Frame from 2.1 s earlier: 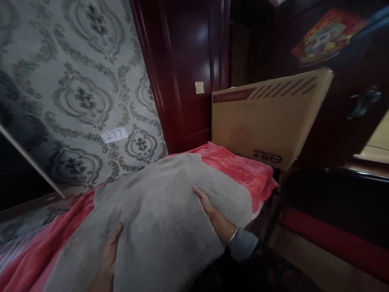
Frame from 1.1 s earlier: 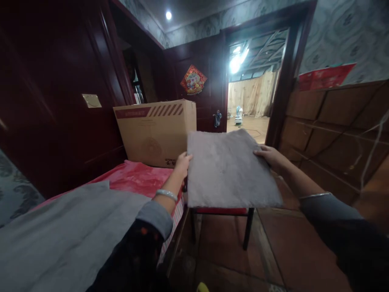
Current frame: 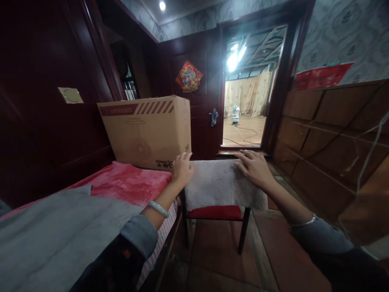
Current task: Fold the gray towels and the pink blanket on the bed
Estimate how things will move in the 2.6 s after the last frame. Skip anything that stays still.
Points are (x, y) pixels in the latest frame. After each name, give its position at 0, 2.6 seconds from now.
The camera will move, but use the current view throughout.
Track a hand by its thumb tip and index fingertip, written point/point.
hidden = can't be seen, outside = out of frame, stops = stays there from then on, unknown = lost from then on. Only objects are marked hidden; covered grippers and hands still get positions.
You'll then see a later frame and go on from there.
large gray towel: (58, 237) outside
left hand: (195, 163)/(194, 155) outside
right hand: (236, 162)/(233, 155) (111, 269)/(113, 259)

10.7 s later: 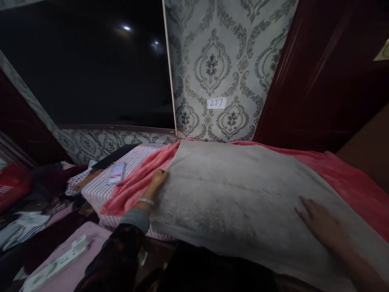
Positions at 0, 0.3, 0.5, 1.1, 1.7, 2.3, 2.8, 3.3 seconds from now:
large gray towel: (243, 199) (243, 196) (238, 194) (226, 189) (225, 186) (227, 180) (225, 180) (222, 183)
left hand: (167, 172)/(166, 176) (166, 167)/(165, 171) (172, 162)/(169, 166) (191, 161)/(189, 154) (199, 170)/(199, 163) (198, 171)/(198, 164) (197, 172)/(198, 165) (199, 169)/(200, 162)

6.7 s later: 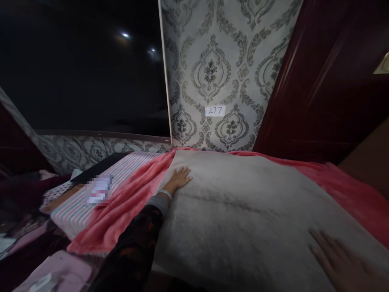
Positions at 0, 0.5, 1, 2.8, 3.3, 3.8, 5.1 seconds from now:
large gray towel: (243, 217) (241, 212) (240, 214) (221, 198) (226, 208) (240, 215) (250, 216)
left hand: (192, 178)/(190, 170) (188, 167)/(183, 161) (191, 185)/(189, 177) unknown

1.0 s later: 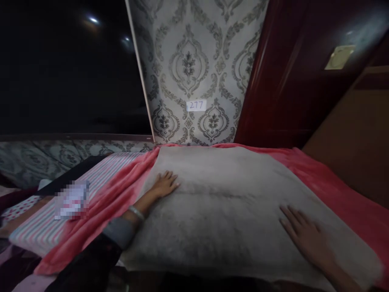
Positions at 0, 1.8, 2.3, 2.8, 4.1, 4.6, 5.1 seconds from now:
large gray towel: (225, 204) (207, 191) (213, 201) (225, 205) (233, 205) (225, 202) (230, 206)
right hand: (284, 223)/(281, 208) (291, 178)/(292, 173) (283, 200)/(283, 190) (315, 218)/(315, 210) (264, 227)/(257, 209) unknown

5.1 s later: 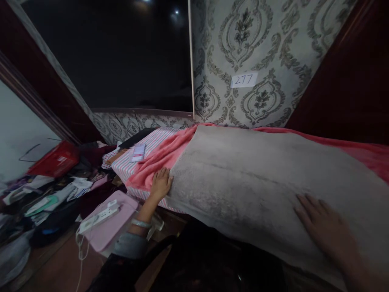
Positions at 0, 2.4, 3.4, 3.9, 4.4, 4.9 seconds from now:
large gray towel: (258, 182) (230, 172) (260, 181) (256, 181) (259, 183) (243, 177)

